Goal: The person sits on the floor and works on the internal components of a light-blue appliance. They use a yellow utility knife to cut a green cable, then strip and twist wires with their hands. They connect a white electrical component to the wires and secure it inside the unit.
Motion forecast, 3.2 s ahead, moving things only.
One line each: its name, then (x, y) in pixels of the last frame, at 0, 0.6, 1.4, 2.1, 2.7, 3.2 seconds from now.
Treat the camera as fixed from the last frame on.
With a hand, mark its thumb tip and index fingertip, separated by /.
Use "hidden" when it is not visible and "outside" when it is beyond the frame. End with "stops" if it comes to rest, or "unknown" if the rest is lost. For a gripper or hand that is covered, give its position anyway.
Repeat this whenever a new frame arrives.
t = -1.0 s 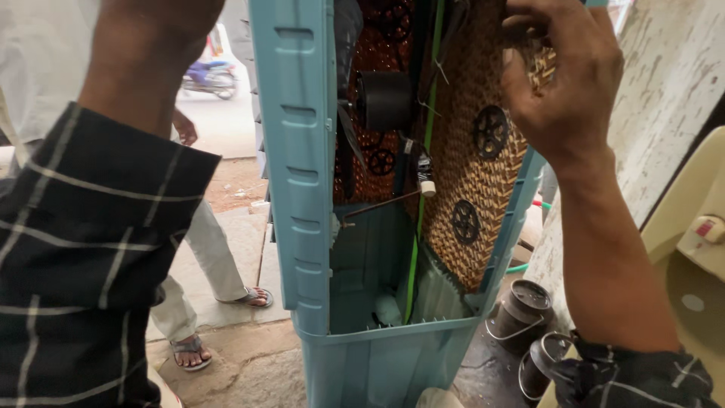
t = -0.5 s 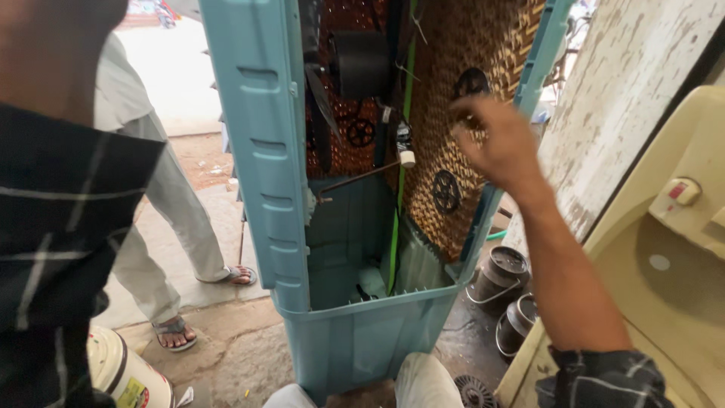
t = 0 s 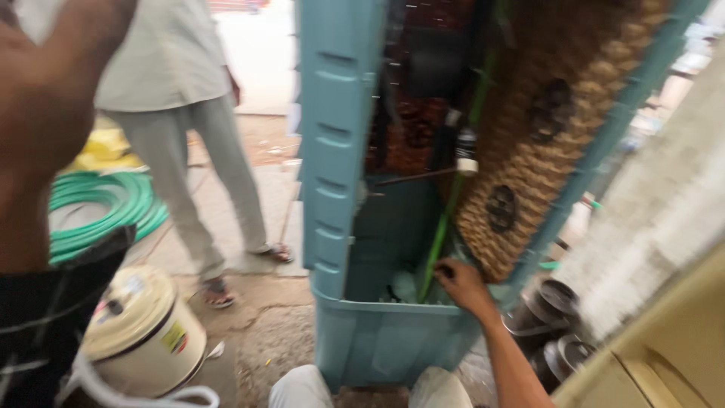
black power cord with plug: hidden (17, 186) outside (245, 377) (167, 384) outside
left hand: (100, 66)/(86, 21) outside (135, 405)/(133, 379) (258, 387)/(256, 391) outside outside
right hand: (437, 271)/(437, 263) (435, 268)/(435, 262) (436, 267)/(437, 261) (225, 405)/(221, 357) (161, 406)/(160, 367) outside

